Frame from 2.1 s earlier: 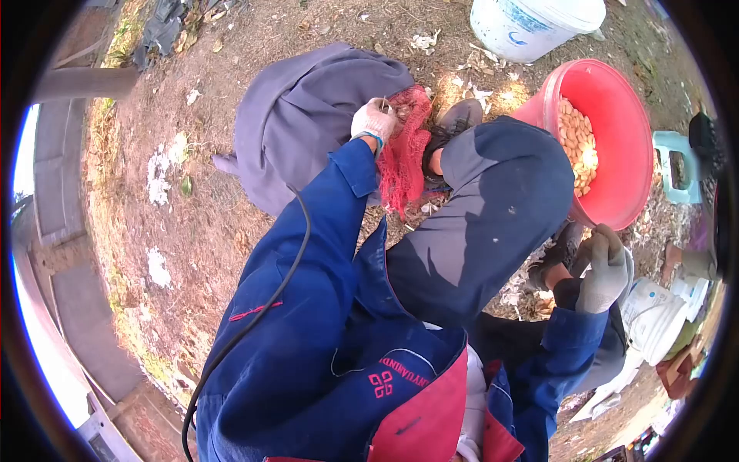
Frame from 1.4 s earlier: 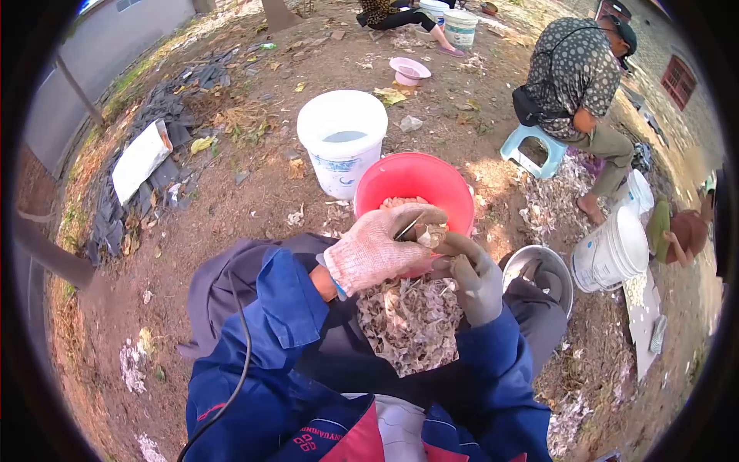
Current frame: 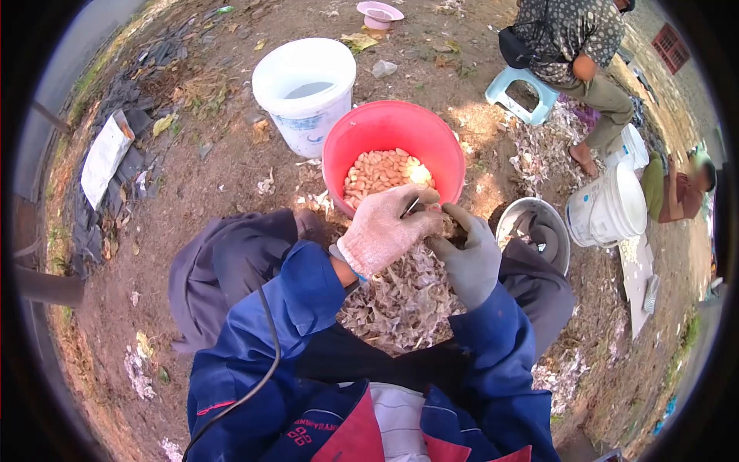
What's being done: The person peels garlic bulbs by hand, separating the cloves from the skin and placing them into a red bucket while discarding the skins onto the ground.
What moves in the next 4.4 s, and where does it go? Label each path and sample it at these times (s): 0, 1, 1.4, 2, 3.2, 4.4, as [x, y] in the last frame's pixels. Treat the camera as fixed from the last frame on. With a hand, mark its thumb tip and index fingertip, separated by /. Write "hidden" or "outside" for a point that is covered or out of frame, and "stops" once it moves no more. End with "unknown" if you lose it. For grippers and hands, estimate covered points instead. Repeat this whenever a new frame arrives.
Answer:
garlic bulb: [445, 225] [443, 239] [452, 227] [442, 233] [437, 242] [444, 233]
small metal knife: [410, 208] [423, 228] [383, 185] [405, 222] hidden [430, 228]
left hand: [436, 216]/[436, 206] [443, 240]/[424, 235] [412, 195]/[408, 207] [431, 236]/[416, 231] [421, 254]/[424, 233] [428, 218]/[436, 229]
right hand: [435, 240]/[449, 207] [426, 251]/[439, 213] [439, 237]/[445, 209] [429, 250]/[443, 206] [442, 257]/[436, 224] [442, 248]/[444, 218]

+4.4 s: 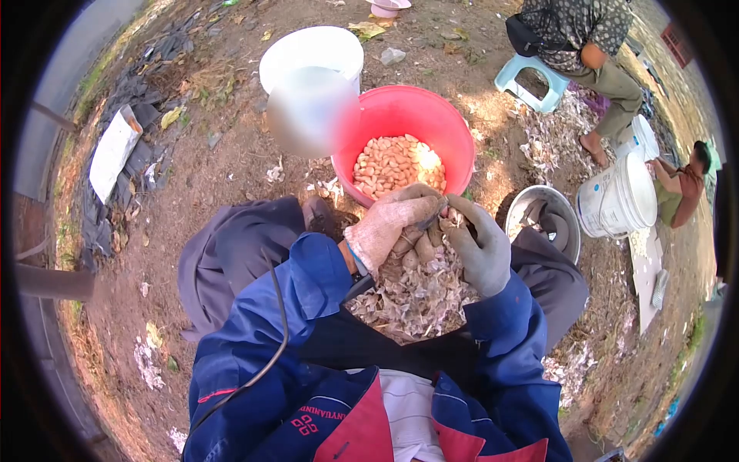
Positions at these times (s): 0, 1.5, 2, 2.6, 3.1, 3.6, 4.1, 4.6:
garlic bulb: [453, 216] [454, 213] [455, 215] [457, 216] [455, 218] [459, 211] [460, 223] [466, 224]
small metal knife: [439, 210] [417, 193] [422, 204] hidden hidden hidden hidden hidden
left hand: [436, 200]/[445, 211] [448, 206]/[441, 209] [448, 210]/[447, 214] [447, 221]/[446, 207] [446, 220]/[448, 212] [443, 210]/[449, 208] [448, 226]/[456, 213] [452, 241]/[458, 226]
right hand: [451, 232]/[453, 201] [457, 216]/[453, 216] [456, 213]/[460, 203] [455, 219]/[460, 206] [454, 221]/[459, 208] [470, 208]/[453, 206] [469, 208]/[449, 213] [477, 203]/[456, 209]

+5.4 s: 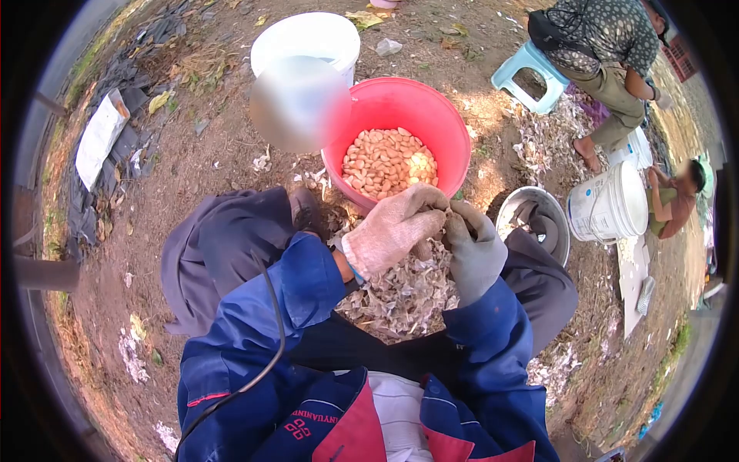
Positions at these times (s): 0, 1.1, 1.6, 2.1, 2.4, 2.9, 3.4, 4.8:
garlic bulb: [450, 216] [452, 228] [461, 242] [450, 224] [449, 225] [453, 232] [450, 225] [449, 216]
left hand: [440, 219]/[445, 209] [441, 219]/[446, 214] [433, 205]/[435, 198] [440, 228]/[441, 209] [435, 227]/[442, 212] [436, 219]/[444, 214] [435, 213]/[443, 210] [425, 198]/[432, 204]
right hand: [454, 214]/[451, 204] [461, 213]/[447, 213] [470, 215]/[457, 211] [461, 216]/[450, 203] [459, 216]/[450, 204] [462, 216]/[450, 214] [456, 215]/[447, 212] [452, 218]/[446, 208]

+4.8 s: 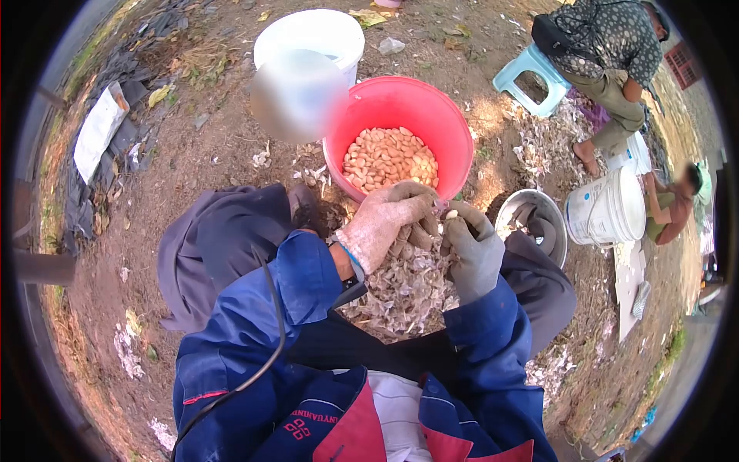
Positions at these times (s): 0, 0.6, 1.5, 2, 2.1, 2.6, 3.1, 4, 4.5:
garlic bulb: [451, 217] [448, 222] [446, 218] [445, 220] [445, 220] [446, 222] [453, 230] [458, 249] [452, 225]
small metal knife: hidden hidden hidden hidden hidden hidden hidden [404, 185] [434, 225]
left hand: [429, 198]/[436, 204] [438, 229]/[442, 211] [433, 214]/[443, 210] [436, 231]/[439, 213] [436, 227]/[440, 213] [437, 221]/[442, 210] [428, 202]/[428, 196] [436, 206]/[430, 202] [456, 237]/[455, 212]
right hand: [455, 219]/[448, 209] [448, 225]/[452, 209] [447, 225]/[452, 211] [449, 226]/[452, 210] [448, 227]/[452, 210] [451, 220]/[448, 215] [461, 218]/[448, 213] [470, 209]/[447, 211] [472, 213]/[451, 201]

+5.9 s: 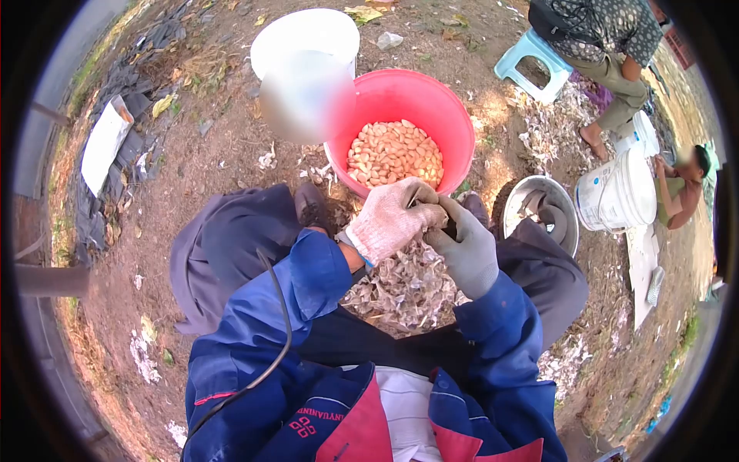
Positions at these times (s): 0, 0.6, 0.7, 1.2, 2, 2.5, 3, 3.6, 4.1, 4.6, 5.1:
garlic bulb: [443, 223] [439, 221] [440, 219] [447, 209] [447, 214] [450, 213] [450, 208] [449, 210] [461, 221] [467, 233] [474, 239]
small metal knife: [412, 199] [411, 199] [408, 195] [417, 199] [433, 207] hidden hidden hidden hidden hidden hidden
left hand: [437, 216]/[433, 211] [437, 204]/[430, 198] [436, 194]/[432, 195] [428, 185]/[430, 203] [428, 193]/[437, 200] [438, 210]/[443, 208] [435, 201]/[444, 204] [438, 209]/[445, 207] [448, 220]/[455, 215] [438, 220]/[448, 217] [401, 328]/[397, 318]
right hand: [429, 231]/[438, 198] [427, 234]/[442, 196] [427, 230]/[445, 193] [441, 220]/[447, 197] [444, 218]/[451, 206] [449, 218]/[455, 206] [449, 219]/[451, 205] [449, 216]/[457, 199] [469, 210]/[455, 203] [473, 213]/[459, 210] [478, 218]/[463, 211]

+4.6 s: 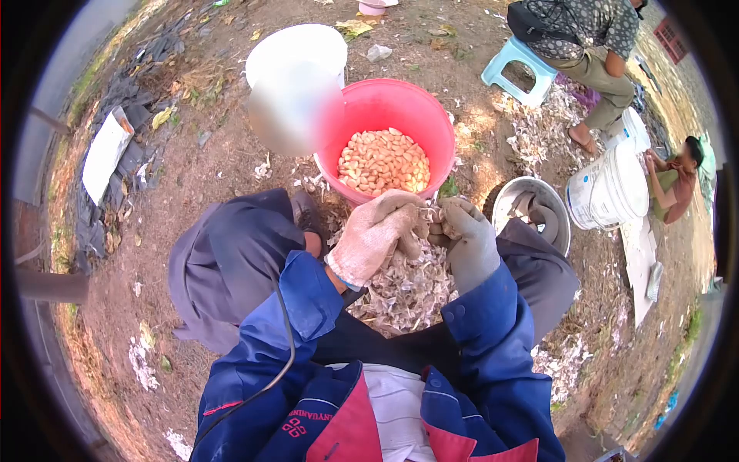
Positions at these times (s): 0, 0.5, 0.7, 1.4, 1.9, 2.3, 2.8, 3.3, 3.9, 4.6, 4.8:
garlic bulb: [446, 226] [453, 231] [449, 231] [430, 216] [427, 218] [430, 222] [427, 220] [430, 222] [421, 203] [424, 213] [422, 206]
left hand: [412, 210]/[424, 209] [388, 322]/[385, 315] [385, 272]/[394, 261] [419, 227]/[420, 201] [417, 225]/[421, 205] [415, 219]/[420, 207] [414, 232]/[419, 205] [420, 230]/[421, 210] [409, 207]/[413, 199] [409, 212]/[416, 205] [407, 214]/[414, 204]
right hand: [451, 206]/[438, 205] [455, 210]/[441, 205] [452, 209]/[438, 204] [444, 201]/[429, 201] [436, 201]/[417, 196] [437, 199]/[420, 202] [434, 201]/[417, 204] [439, 203]/[421, 206] [428, 207]/[435, 189] [438, 203]/[424, 202] [433, 202]/[423, 197]

